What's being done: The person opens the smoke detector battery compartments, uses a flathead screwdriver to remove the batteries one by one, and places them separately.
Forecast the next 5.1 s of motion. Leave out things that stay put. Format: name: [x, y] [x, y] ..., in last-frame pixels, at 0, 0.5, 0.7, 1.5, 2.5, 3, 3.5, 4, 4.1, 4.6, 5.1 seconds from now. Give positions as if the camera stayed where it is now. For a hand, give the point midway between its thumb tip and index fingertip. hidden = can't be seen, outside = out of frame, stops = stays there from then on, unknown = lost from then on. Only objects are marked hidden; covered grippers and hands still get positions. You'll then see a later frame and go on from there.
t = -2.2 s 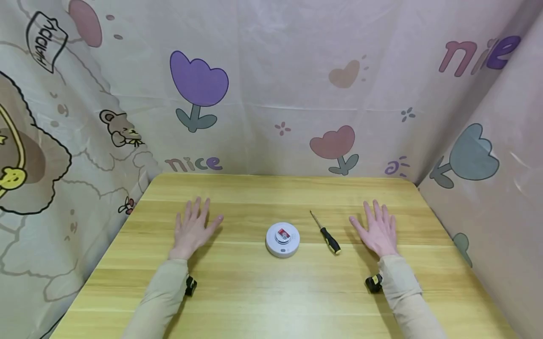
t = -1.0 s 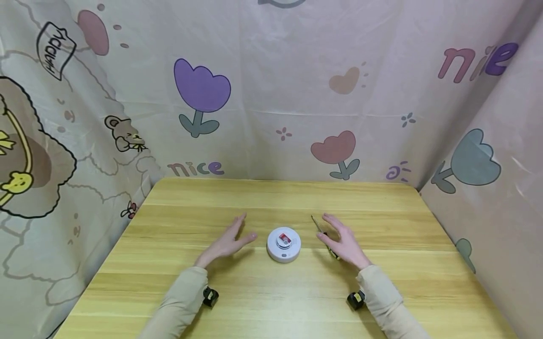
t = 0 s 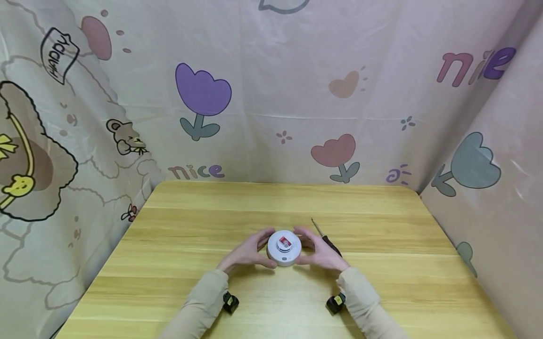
round white smoke detector: [284, 248] [284, 247] [284, 247] [284, 248] [283, 249] [284, 247] [286, 243] [287, 238] stops
left hand: [270, 249] [269, 250] [268, 250] [268, 251] [268, 251] [270, 250] [271, 247] [272, 243] [272, 242] [270, 237] [268, 236]

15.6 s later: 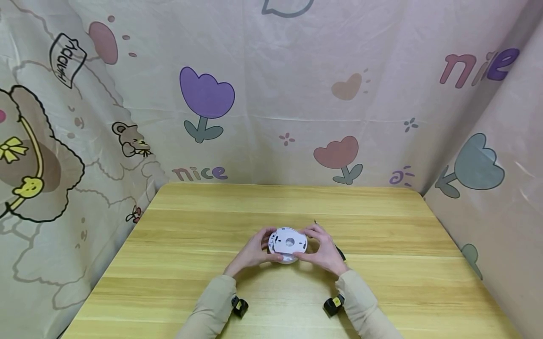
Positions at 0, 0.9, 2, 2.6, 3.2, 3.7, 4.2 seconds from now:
white battery cover plate: [290, 242] [308, 238] [334, 230] [349, 232] [351, 234] stops
right hand: [290, 247] [309, 244] [335, 238] [350, 239] [353, 242] stops

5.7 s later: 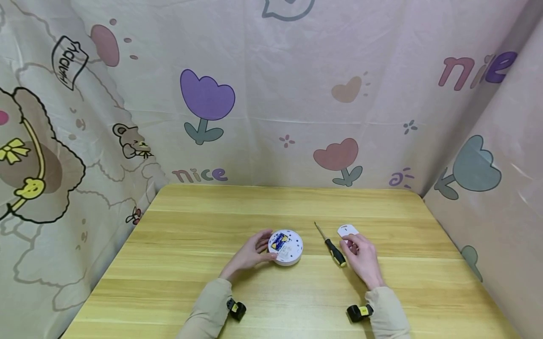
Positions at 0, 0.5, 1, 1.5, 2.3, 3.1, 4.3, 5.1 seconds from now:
black and yellow screwdriver: [330, 245] [331, 245] [330, 244] [331, 238] [332, 231] [323, 229] [310, 230] [306, 231]
right hand: [338, 245] [326, 249] [326, 253] [327, 245] [330, 234] [319, 231] [306, 232] [301, 232]

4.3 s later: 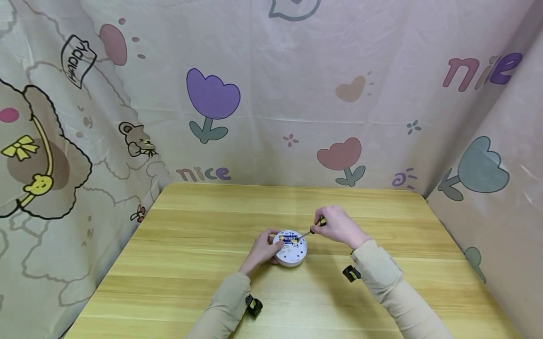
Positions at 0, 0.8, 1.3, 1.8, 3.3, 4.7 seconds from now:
black and yellow screwdriver: [314, 229] [310, 230] [311, 229] [316, 228] [327, 232] [329, 235]
right hand: [310, 231] [305, 231] [307, 230] [312, 229] [325, 234] [326, 237]

